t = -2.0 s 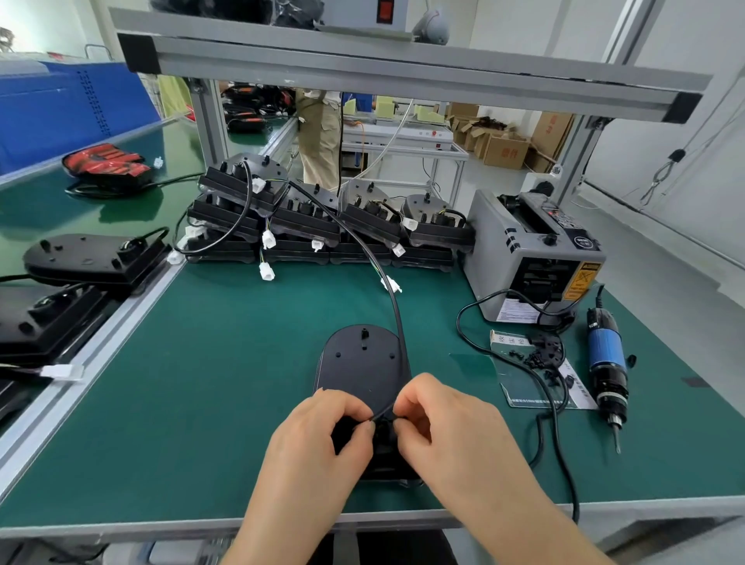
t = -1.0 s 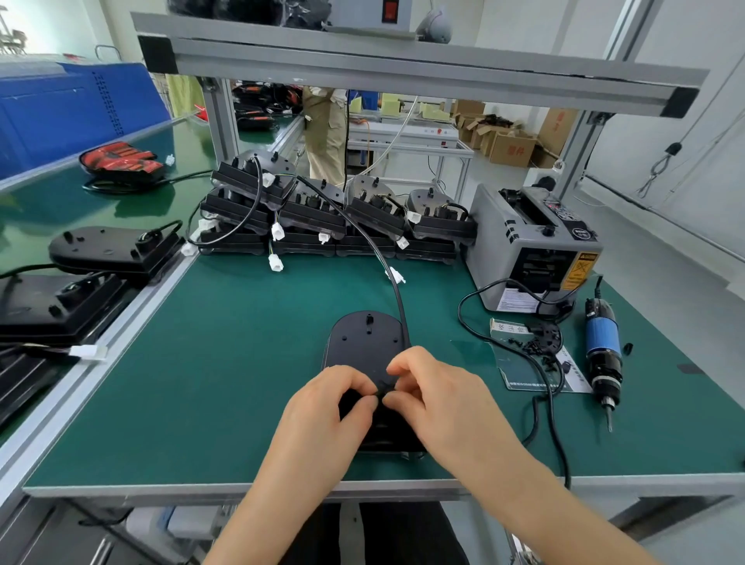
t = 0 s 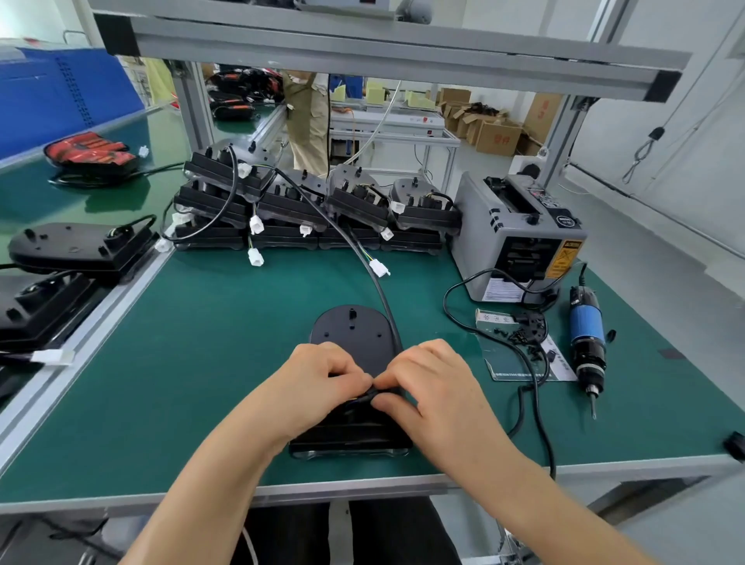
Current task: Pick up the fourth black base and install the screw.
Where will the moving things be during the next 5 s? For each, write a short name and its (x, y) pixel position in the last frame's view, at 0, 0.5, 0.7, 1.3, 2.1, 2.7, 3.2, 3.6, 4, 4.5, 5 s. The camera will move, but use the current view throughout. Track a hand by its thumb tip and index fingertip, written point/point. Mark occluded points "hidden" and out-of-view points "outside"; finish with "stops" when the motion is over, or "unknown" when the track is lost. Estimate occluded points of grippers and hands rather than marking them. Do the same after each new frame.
small screw: hidden hidden hidden hidden (451, 317) (367, 380) (367, 379) (365, 383) hidden hidden hidden
left hand: (370, 377)/(360, 403) (372, 384)/(364, 402) (372, 385)/(366, 401) (372, 379)/(368, 395) (362, 378)/(354, 394) (366, 381)/(373, 396) (365, 384)/(366, 397) (364, 388)/(367, 386) (363, 385)/(368, 396) (388, 423)/(375, 380) (379, 412)/(371, 396)
right hand: (372, 398)/(376, 390) (498, 321)/(489, 322) (499, 322)/(501, 323) (494, 320)/(491, 318) (450, 314)/(450, 314) (368, 381)/(367, 382) (367, 380)/(366, 383) (362, 378)/(358, 384) (355, 383)/(369, 386) (358, 378)/(376, 382) (359, 381)/(382, 392)

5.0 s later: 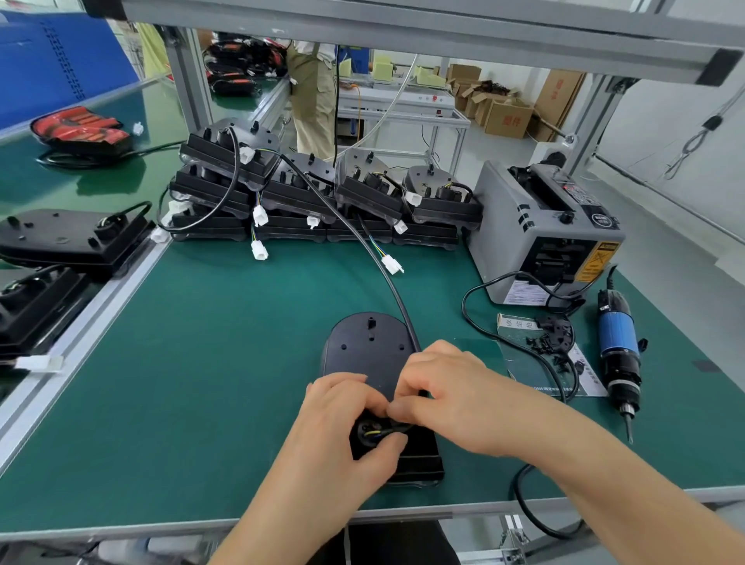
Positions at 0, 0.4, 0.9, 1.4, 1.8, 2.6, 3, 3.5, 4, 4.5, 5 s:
blue electric screwdriver: (619, 347) (619, 347) (619, 347) (619, 347) (619, 347) (619, 347) (619, 347) (619, 347) (620, 351) (646, 339) (678, 263)
left hand: (402, 441)/(393, 424) (405, 457)/(394, 421) (404, 440)/(389, 414) (405, 443)/(392, 417) (405, 439)/(397, 411) (398, 423)/(397, 429) (399, 420)/(397, 425) stops
right hand: (378, 403)/(405, 420) (396, 414)/(413, 425) (398, 408)/(413, 417) (396, 407)/(419, 411) (393, 411)/(412, 405) (394, 412)/(411, 406) (392, 405)/(413, 403) (393, 379)/(409, 389) (588, 331)/(636, 350) (607, 329)/(631, 344) (661, 224)/(641, 231)

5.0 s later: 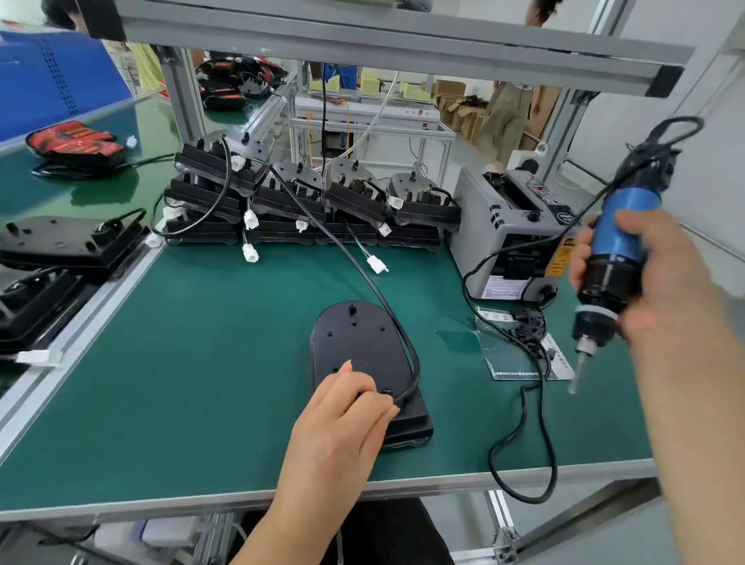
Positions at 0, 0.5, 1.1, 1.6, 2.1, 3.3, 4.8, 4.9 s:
blue electric screwdriver: (618, 247) (445, 217) (419, 230) (410, 230) (407, 235) (605, 283) (587, 338) (587, 338)
left hand: (382, 396)/(377, 408) (381, 397)/(378, 405) (381, 394)/(375, 406) (380, 396)/(375, 405) (376, 398)/(374, 407) (387, 397)/(385, 399) (339, 368)/(350, 364) (335, 379)/(352, 367)
right hand: (604, 215)/(590, 222) (420, 189)/(421, 202) (392, 212)/(397, 221) (379, 217)/(387, 223) (377, 227)/(385, 231) (578, 253)/(590, 274) (592, 281)/(589, 292) (570, 252)/(556, 257)

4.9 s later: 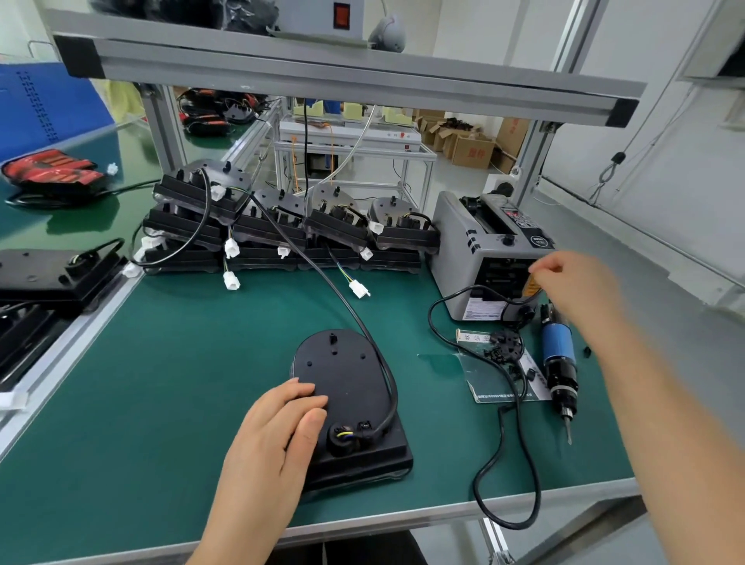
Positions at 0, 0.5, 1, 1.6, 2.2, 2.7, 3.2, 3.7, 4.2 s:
small clear tape piece: hidden hidden hidden hidden (340, 365) (315, 401) stops
left hand: (314, 414)/(332, 398) (315, 416)/(330, 401) (317, 417)/(330, 400) (318, 417)/(329, 401) (280, 382)/(301, 361) (294, 386)/(301, 356) (293, 385)/(297, 355) (296, 390)/(303, 356) (312, 393)/(308, 361)
right hand: (543, 274)/(530, 279) (507, 285)/(507, 294) (505, 277)/(505, 282) (505, 278)/(510, 282) (337, 362)/(344, 362) (310, 395)/(320, 399) (314, 390)/(324, 396) stops

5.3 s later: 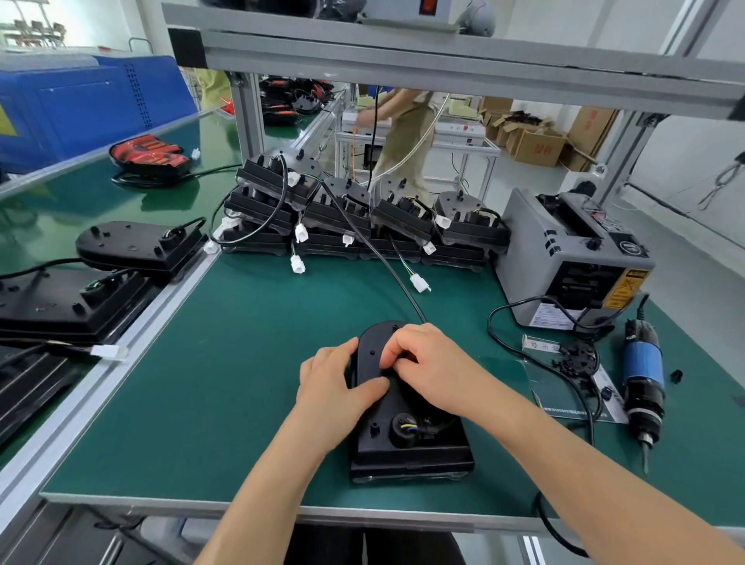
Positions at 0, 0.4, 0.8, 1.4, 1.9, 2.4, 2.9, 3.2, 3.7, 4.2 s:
black plastic base with cable: (406, 400) (408, 400) (408, 400) (408, 400) (408, 400) (408, 400) (408, 400) (416, 403) (422, 403) (425, 385)
left hand: (386, 372)/(371, 337) (362, 358)/(350, 329) (357, 345)/(368, 346) (321, 275)/(307, 251) (361, 148)/(366, 133) (338, 211)/(331, 202) (319, 315)/(325, 323) (353, 360)/(381, 361) (374, 373)/(405, 365) (372, 368)/(393, 345)
right hand: (400, 358)/(379, 366) (415, 331)/(402, 323) (436, 316)/(435, 317) (437, 291)/(434, 288) (414, 290)/(415, 284) (474, 307)/(471, 304) (472, 334)/(473, 342) (450, 357)/(473, 366) (434, 358)/(439, 362) (440, 338)/(443, 349)

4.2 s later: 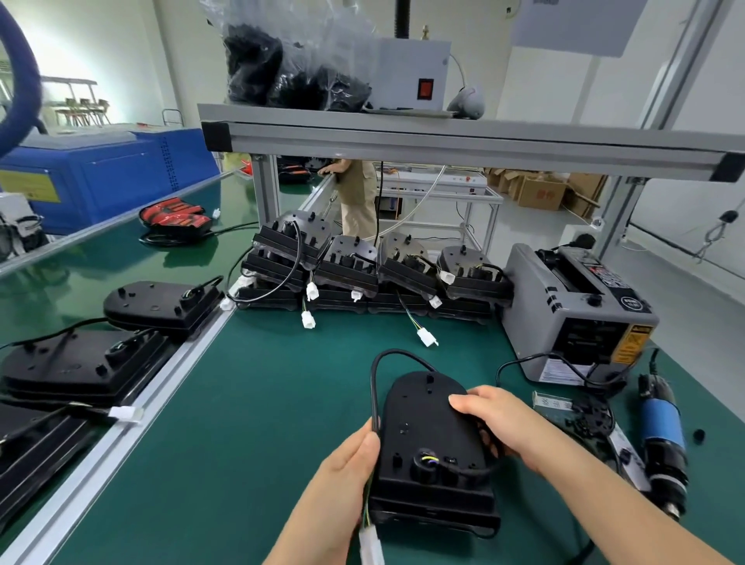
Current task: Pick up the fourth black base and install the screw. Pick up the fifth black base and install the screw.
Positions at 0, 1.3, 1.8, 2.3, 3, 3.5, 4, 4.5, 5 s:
black plastic base with cable: (434, 448) outside outside (10, 387) stops
black plastic base with cable: (293, 238) (293, 238) (293, 238) (293, 238) (293, 238) (299, 232) (298, 246) (389, 388) (408, 409)
left hand: (381, 433)/(400, 408) outside outside outside (268, 224)/(239, 230) (280, 218)/(275, 225) (254, 243)/(259, 252) (348, 397)/(346, 410) (392, 422)/(361, 400)
right hand: (448, 397)/(452, 408) (395, 379)/(385, 384) (397, 386)/(388, 388) (398, 388)/(389, 386) (429, 377)/(421, 374) (430, 379)/(420, 375) (431, 378)/(420, 375) (438, 368)/(424, 383) (428, 407)/(437, 392)

